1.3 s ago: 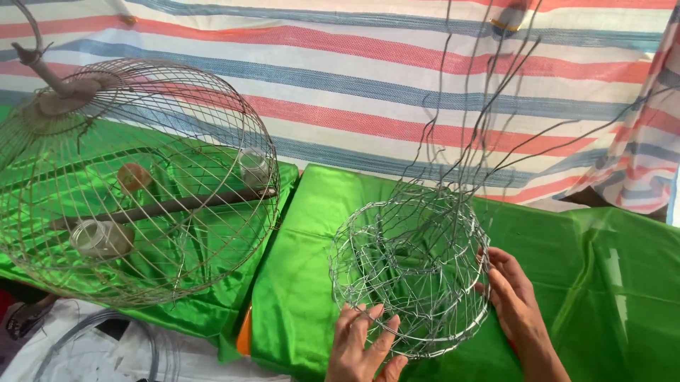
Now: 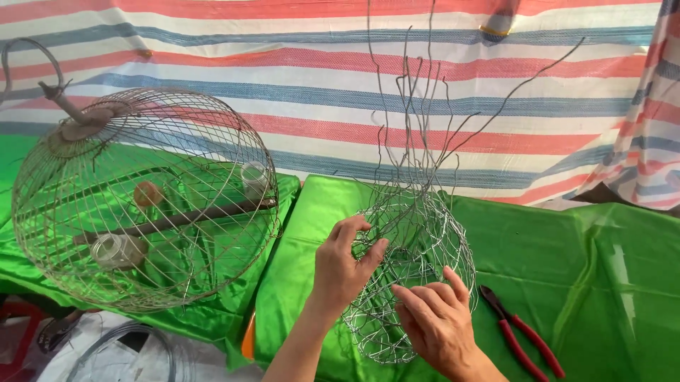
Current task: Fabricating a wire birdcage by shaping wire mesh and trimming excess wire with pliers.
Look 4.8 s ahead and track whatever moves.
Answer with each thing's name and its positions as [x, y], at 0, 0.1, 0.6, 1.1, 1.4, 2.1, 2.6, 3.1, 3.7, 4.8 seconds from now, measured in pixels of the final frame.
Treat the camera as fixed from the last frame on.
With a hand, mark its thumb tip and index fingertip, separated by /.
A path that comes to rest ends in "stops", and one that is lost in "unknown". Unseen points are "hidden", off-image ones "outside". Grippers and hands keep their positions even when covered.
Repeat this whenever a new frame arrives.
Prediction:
left hand: [383, 243]/[367, 229] [377, 240]/[364, 225] [373, 245]/[385, 238] [379, 251]/[380, 241] [376, 254]/[381, 246] [379, 254]/[375, 246] [405, 260]/[388, 257] [393, 252]/[384, 236] [396, 250]/[388, 233] [399, 249]/[393, 231]
right hand: [397, 303]/[394, 292] [396, 301]/[389, 289] [396, 302]/[388, 291] [397, 305]/[388, 293] [395, 305]/[387, 294] [395, 310]/[384, 295] [391, 312]/[383, 303] [391, 312]/[387, 303] [391, 322]/[392, 308] [401, 308]/[412, 299]

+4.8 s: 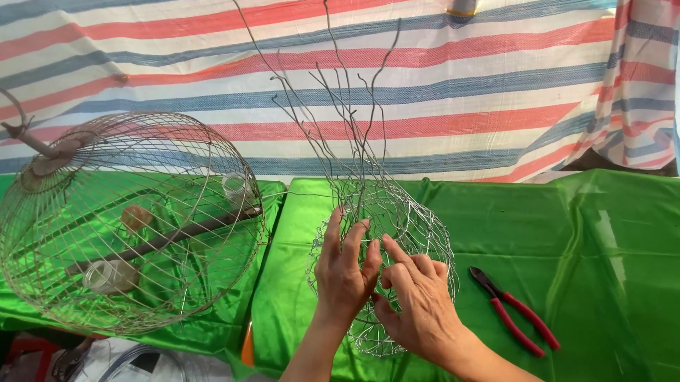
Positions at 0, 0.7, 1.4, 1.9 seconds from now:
left hand: [374, 243]/[364, 226] [371, 241]/[354, 230] [369, 248]/[352, 236] [378, 245]/[350, 236]
right hand: [384, 302]/[391, 291] [391, 306]/[403, 292] [392, 292]/[397, 258] [390, 294]/[405, 256]

